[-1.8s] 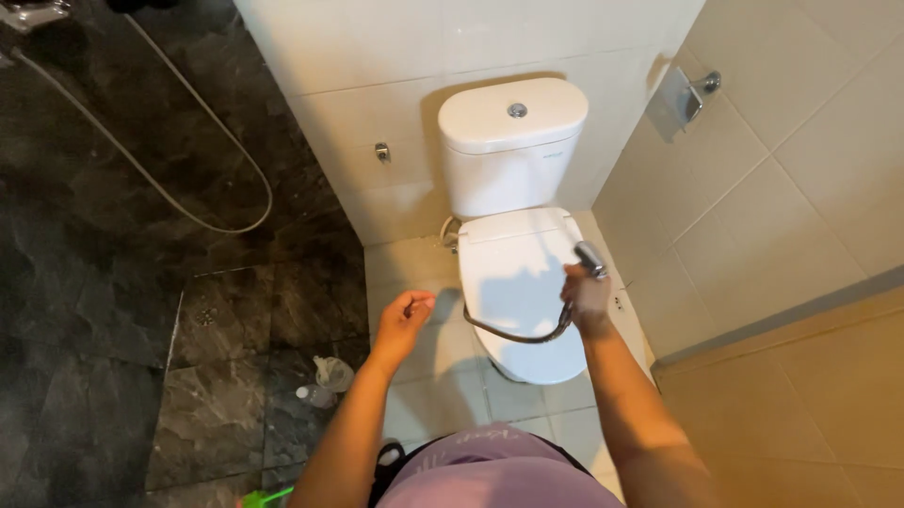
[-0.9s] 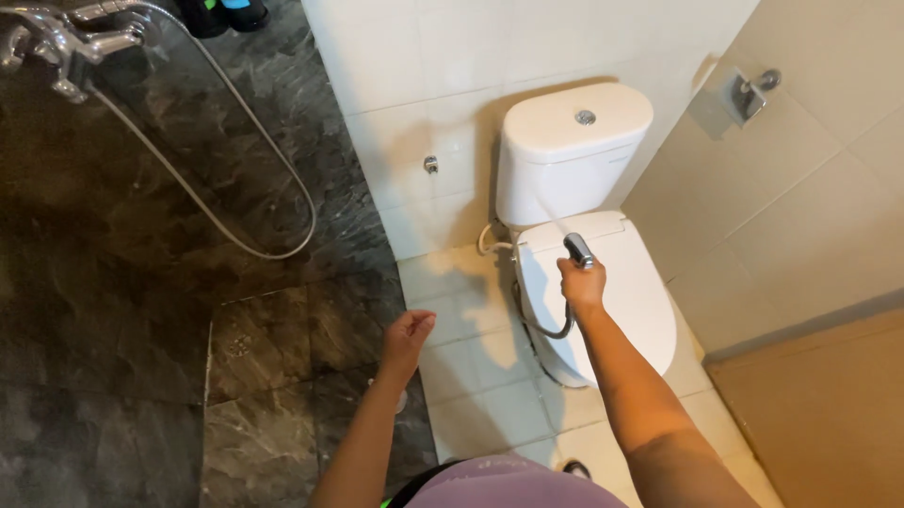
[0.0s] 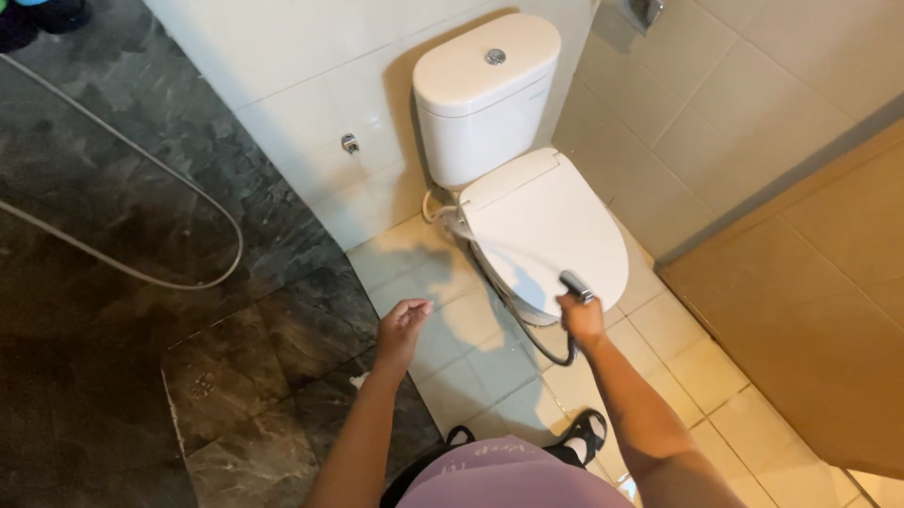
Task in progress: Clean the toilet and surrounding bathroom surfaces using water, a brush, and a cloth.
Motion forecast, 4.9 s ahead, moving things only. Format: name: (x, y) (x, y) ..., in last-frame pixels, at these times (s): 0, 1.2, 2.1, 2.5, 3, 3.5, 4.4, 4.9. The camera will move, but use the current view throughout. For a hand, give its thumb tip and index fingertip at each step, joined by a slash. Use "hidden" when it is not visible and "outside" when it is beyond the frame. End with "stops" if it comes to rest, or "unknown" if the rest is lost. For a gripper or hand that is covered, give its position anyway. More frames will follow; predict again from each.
chrome handheld bidet sprayer: (576, 289) (661, 306) (661, 334) (640, 371) (588, 413) (600, 422) (621, 393) (638, 373)
left hand: (427, 308)/(429, 305) (451, 305)/(454, 299) (496, 404)/(496, 396) (499, 452)/(497, 443) (483, 442)/(485, 436) (453, 425)/(457, 418) (489, 422)/(492, 416) (537, 409)/(538, 403)
right hand: (559, 298)/(562, 302) (635, 304)/(635, 310) (635, 340)/(642, 346) (621, 370)/(619, 374) (568, 412)/(569, 414) (574, 413)/(579, 419) (601, 391)/(604, 397) (614, 379)/(623, 386)

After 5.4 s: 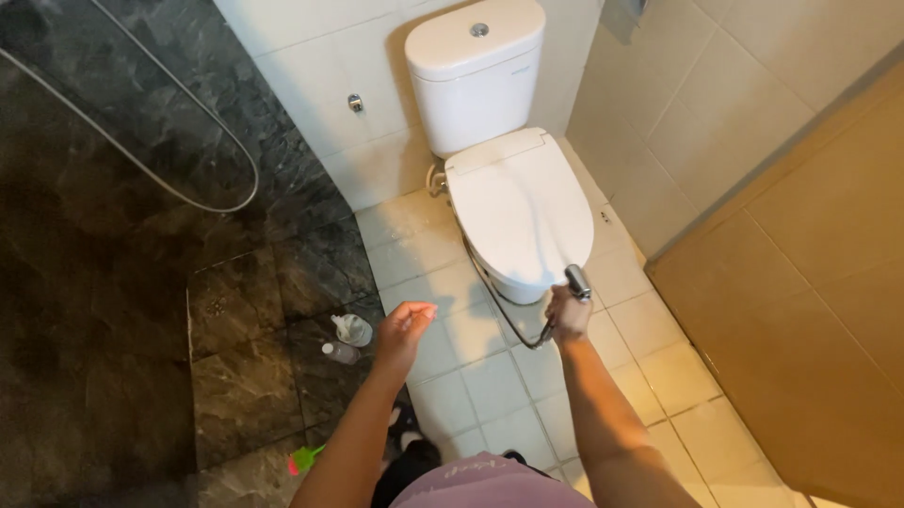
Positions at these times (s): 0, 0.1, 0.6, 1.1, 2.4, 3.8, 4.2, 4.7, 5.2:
chrome handheld bidet sprayer: (576, 284) (566, 279) (548, 245) (512, 258) (424, 143) (329, 48) (347, 82) (339, 88) (339, 88)
left hand: (432, 312)/(433, 310) (425, 304)/(428, 302) (423, 253)/(428, 251) (398, 256)/(405, 257) (320, 219)/(327, 218) (288, 111)/(294, 114) (268, 145)/(275, 149) (255, 264)/(256, 262) (336, 348)/(337, 349)
right hand: (558, 284)/(562, 291) (546, 284)/(551, 289) (541, 255)/(544, 260) (509, 276)/(514, 280) (434, 162)/(441, 168) (355, 72)/(360, 72) (367, 96)/(373, 100) (320, 223)/(321, 227) (378, 322)/(373, 305)

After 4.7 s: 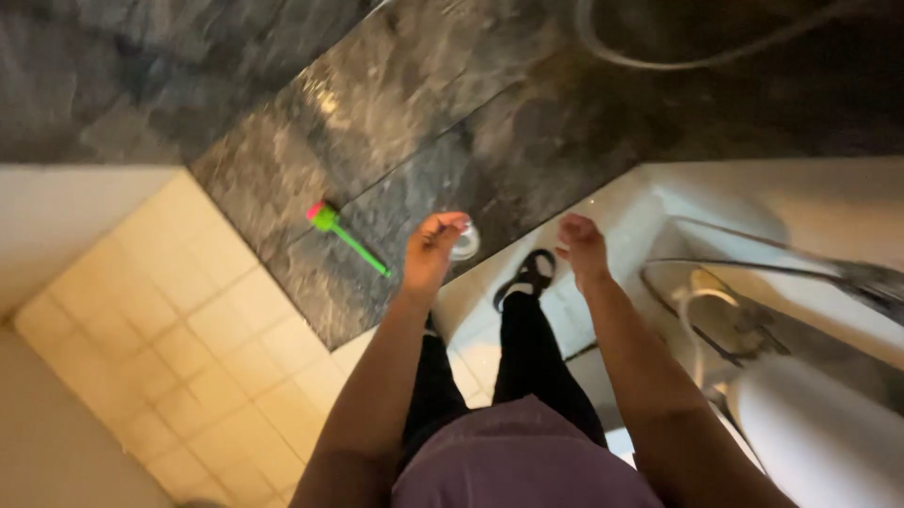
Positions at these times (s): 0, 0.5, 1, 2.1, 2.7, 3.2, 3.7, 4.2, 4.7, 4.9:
clear plastic container: (463, 241) (463, 241) (465, 233) (518, 504) outside outside outside outside outside outside
white soapy cloth: (458, 228) (458, 228) (467, 220) outside outside outside outside outside outside outside
left hand: (457, 227)/(463, 220) (407, 285)/(408, 282) (398, 301)/(399, 296) (472, 404)/(528, 420) outside outside outside outside outside outside
right hand: (575, 223)/(573, 213) (474, 259)/(495, 242) (486, 246)/(487, 254) outside outside outside outside outside outside outside

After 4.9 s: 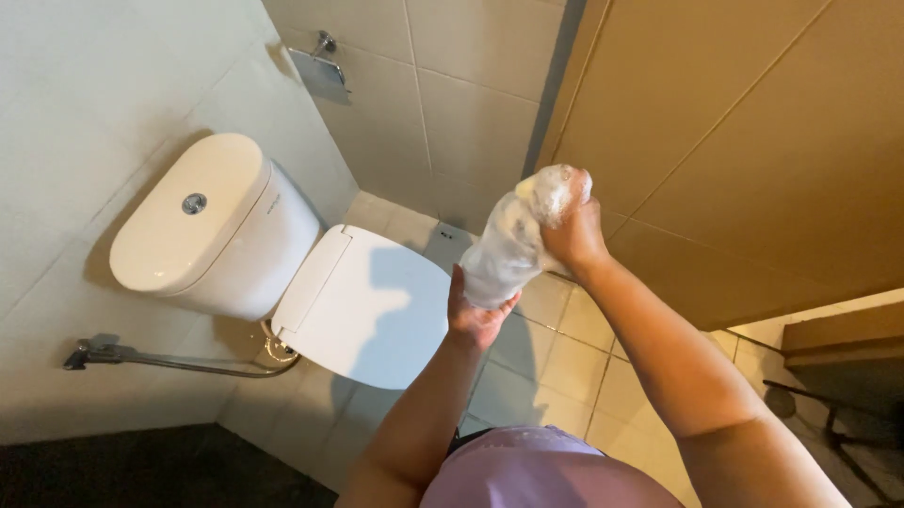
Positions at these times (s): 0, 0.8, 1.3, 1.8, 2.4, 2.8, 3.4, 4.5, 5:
clear plastic container: (503, 251) (437, 274) (385, 274) (404, 252) (442, 209) (442, 209) hidden hidden hidden
white soapy cloth: (552, 193) (481, 267) (403, 302) (449, 192) (520, 100) (549, 84) (571, 96) (626, 46) outside
yellow soapy sponge: (528, 189) (465, 267) (451, 225) (438, 186) hidden hidden hidden (637, 16) outside
left hand: (452, 263)/(490, 250) (420, 306)/(433, 310) (339, 377)/(347, 371) (413, 249)/(409, 237) (602, 40)/(569, 4) (655, 13)/(626, 15) (690, 26)/(667, 27) (603, 35)/(629, 36) outside
right hand: (520, 205)/(540, 181) (470, 284)/(471, 255) (405, 312)/(405, 284) (434, 199)/(443, 187) (565, 74)/(531, 71) (571, 73)/(555, 76) (585, 100)/(571, 103) (613, 61)/(638, 17) (709, 0)/outside

